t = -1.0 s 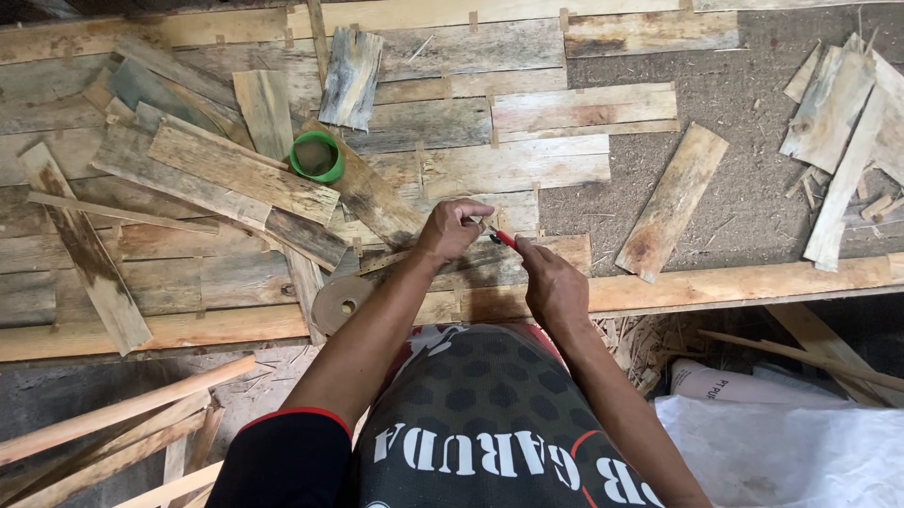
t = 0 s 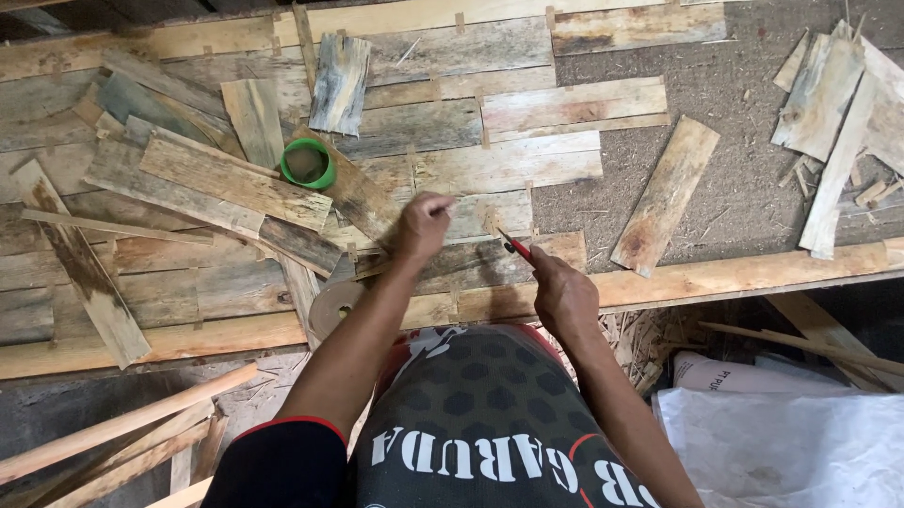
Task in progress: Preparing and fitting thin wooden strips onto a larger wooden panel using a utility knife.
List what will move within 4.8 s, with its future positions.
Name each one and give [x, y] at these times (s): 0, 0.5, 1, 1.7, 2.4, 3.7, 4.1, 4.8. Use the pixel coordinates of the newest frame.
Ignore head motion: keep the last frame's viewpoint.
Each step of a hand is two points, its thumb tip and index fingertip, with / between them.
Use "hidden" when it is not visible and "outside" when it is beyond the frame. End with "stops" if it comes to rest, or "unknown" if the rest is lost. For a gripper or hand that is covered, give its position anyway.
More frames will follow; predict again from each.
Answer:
red utility knife: [520, 248] [518, 247] [518, 248] [524, 253] [510, 248] [498, 240] stops
left hand: [449, 214]/[454, 203] [330, 162]/[322, 158] [327, 151]/[313, 155] [462, 214]/[459, 209] [470, 220]/[474, 209] [473, 226]/[481, 210] [474, 227]/[481, 211] [483, 228]/[488, 215]
right hand: [541, 271]/[533, 253] [539, 268]/[532, 251] [536, 267]/[531, 250] [541, 273]/[536, 258] [528, 270]/[521, 250] [520, 263]/[510, 242] stops

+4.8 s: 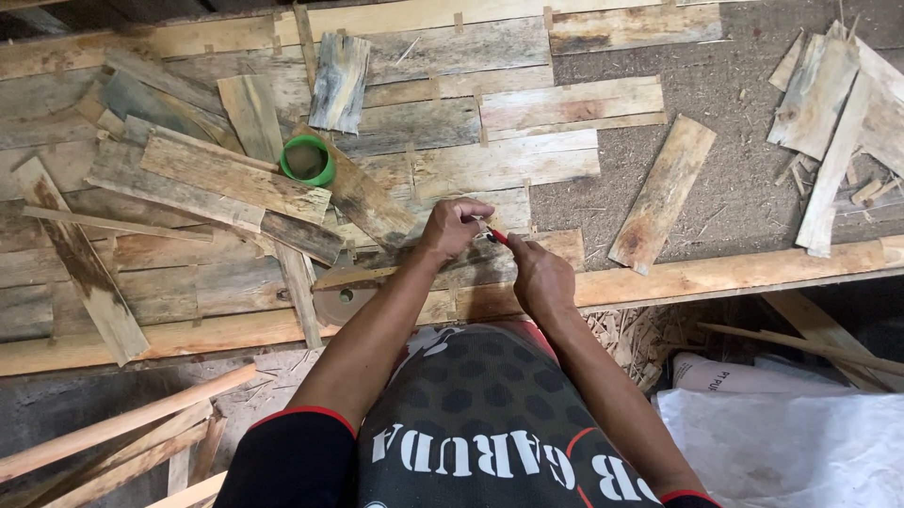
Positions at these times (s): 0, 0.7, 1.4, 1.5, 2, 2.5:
red utility knife: [499, 236] [525, 246] [487, 239] stops
left hand: [484, 224]/[489, 211] [474, 222]/[478, 206] [453, 217]/[453, 204] [453, 216]/[453, 203] [455, 225]/[461, 209] [464, 222]/[473, 207]
right hand: [525, 255]/[511, 239] [543, 267]/[536, 250] [507, 260]/[498, 240] [506, 261]/[496, 240] [507, 260]/[493, 240] [512, 255]/[499, 236]

